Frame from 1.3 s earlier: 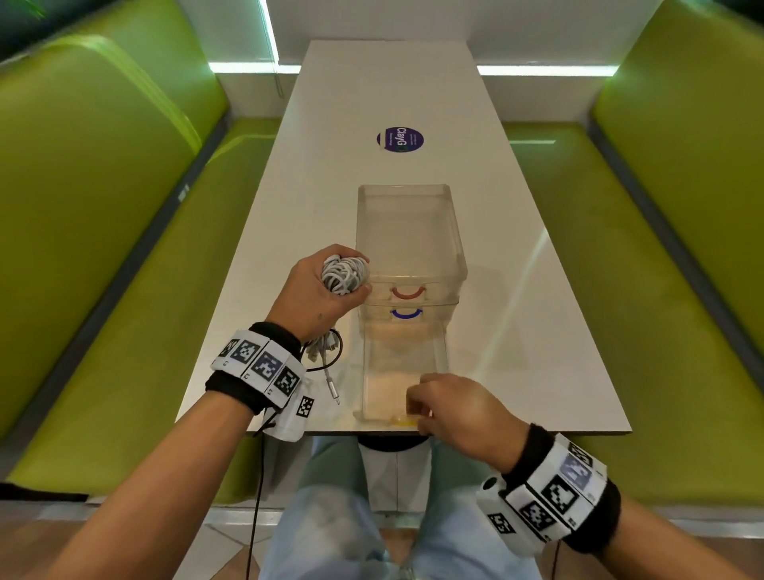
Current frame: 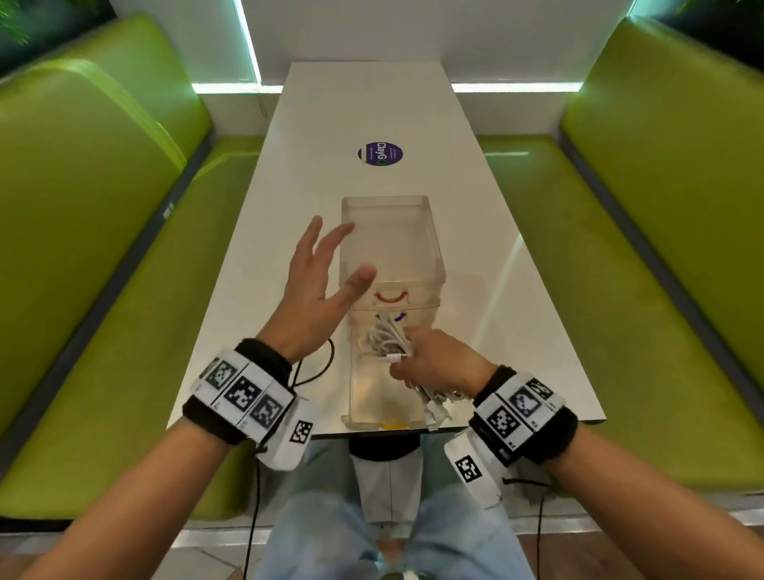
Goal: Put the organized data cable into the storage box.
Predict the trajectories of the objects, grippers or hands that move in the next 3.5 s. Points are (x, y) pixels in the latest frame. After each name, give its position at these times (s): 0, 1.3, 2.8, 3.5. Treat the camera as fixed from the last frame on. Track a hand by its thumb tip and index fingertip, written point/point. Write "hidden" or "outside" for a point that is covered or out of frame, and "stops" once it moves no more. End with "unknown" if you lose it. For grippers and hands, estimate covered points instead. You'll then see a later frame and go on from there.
clear plastic drawer with yellow handle: (384, 383) (390, 376) (383, 350) (384, 333)
left hand: (374, 272)/(351, 218) (364, 290)/(373, 252) stops
right hand: (389, 369)/(391, 361) (372, 437)/(382, 348) (415, 366)/(401, 357) (393, 356)/(377, 340)

